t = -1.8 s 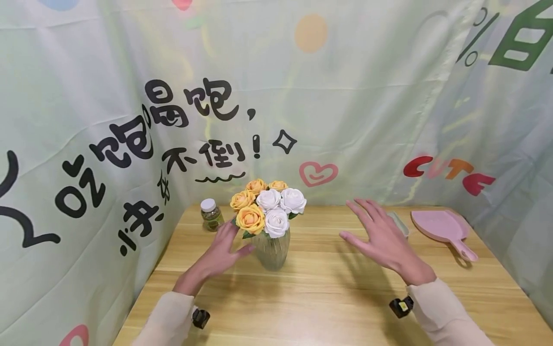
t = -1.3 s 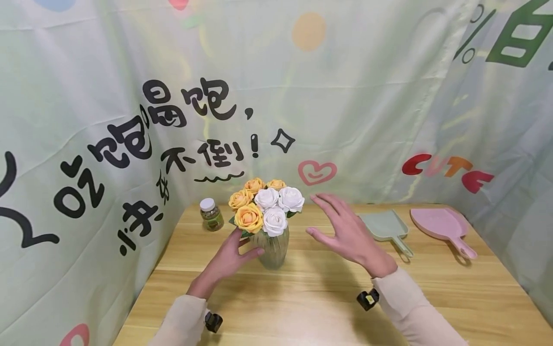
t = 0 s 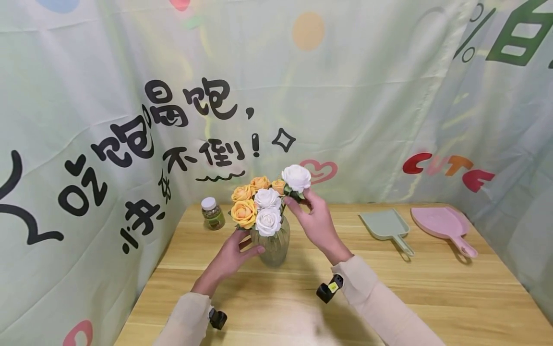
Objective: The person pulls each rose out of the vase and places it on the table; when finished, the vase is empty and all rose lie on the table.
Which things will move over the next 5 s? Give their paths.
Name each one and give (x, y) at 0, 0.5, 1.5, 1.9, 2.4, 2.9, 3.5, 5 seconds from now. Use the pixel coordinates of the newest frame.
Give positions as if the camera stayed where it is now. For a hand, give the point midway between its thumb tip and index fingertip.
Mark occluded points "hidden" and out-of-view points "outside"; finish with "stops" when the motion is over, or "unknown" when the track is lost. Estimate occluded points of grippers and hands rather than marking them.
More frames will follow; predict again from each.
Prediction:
white rose: (296, 181) (297, 171) (314, 150) (372, 117) (466, 127) (487, 179) (495, 236) (432, 265)
right hand: (290, 195) (298, 194) (304, 174) (352, 145) (442, 156) (487, 200) (501, 256) (466, 270)

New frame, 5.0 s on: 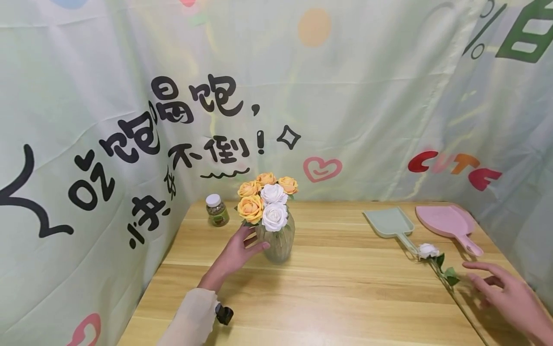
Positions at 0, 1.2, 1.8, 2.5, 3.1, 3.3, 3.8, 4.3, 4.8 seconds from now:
orange rose: (288, 185) (288, 185) (288, 185) (288, 185) (288, 185) (288, 185) (288, 183) (297, 161) (303, 154)
right hand: (472, 269) (447, 286) (454, 277) (378, 217) (307, 211) (293, 213) (291, 206) (296, 181) (298, 176)

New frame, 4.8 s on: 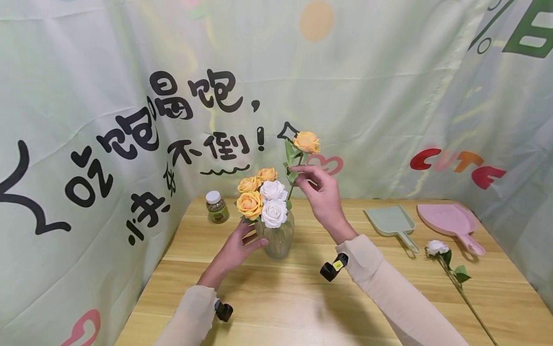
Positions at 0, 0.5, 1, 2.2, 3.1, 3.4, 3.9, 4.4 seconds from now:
orange rose: (303, 151) (324, 133) (387, 119) (398, 249) (390, 256) stops
right hand: (299, 174) (314, 154) (383, 148) (407, 269) (401, 270) (408, 261) (379, 215) (321, 199)

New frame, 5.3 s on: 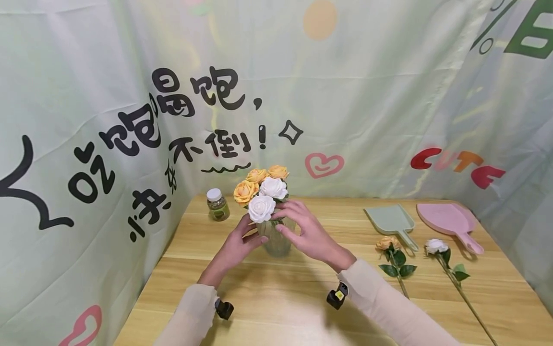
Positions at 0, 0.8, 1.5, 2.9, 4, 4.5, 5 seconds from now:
white rose: (274, 187) (280, 183) (282, 168) (284, 164) (282, 160) (322, 129) (357, 139)
right hand: (279, 223) (285, 199) (279, 193) (283, 187) (284, 185) (313, 152) (355, 163)

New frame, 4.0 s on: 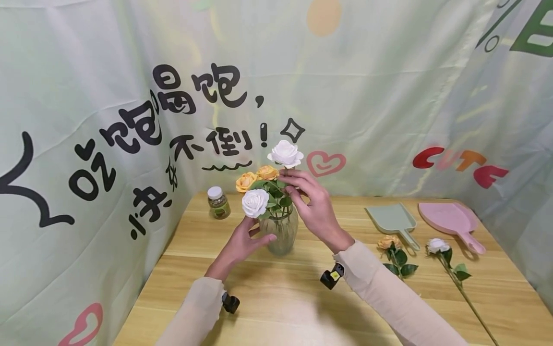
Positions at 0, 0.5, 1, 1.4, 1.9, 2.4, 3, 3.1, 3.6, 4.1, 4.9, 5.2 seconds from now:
white rose: (285, 159) (327, 128) (362, 138) (371, 193) (359, 240) (360, 248) stops
orange rose: (286, 177) (286, 177) (286, 177) (286, 177) (286, 177) (286, 177) (286, 177) (286, 177) (286, 177) (286, 177) (279, 175) (284, 165)
ribbed glass vase: (281, 232) (280, 230) (280, 231) (281, 230) (281, 230) (280, 230) (280, 230) (281, 229) (279, 229) (270, 231) stops
left hand: (274, 220) (274, 220) (274, 220) (274, 220) (274, 220) (274, 220) (274, 221) (273, 220) (273, 221) (263, 221) stops
right hand: (286, 184) (316, 150) (358, 162) (374, 210) (367, 253) (366, 264) (370, 256) (371, 254) (353, 217) (288, 203) (276, 193) (281, 181)

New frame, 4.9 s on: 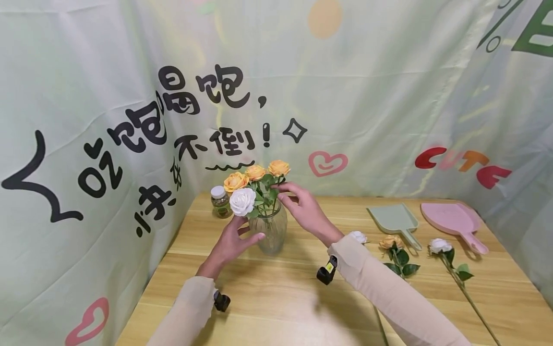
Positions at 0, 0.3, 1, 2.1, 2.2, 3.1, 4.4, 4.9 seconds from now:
orange rose: (278, 172) (283, 162) (280, 158) (350, 137) (348, 148) (328, 237) (330, 248) (331, 255)
right hand: (278, 192) (282, 180) (282, 176) (350, 155) (350, 169) (330, 251) (339, 240) (326, 220)

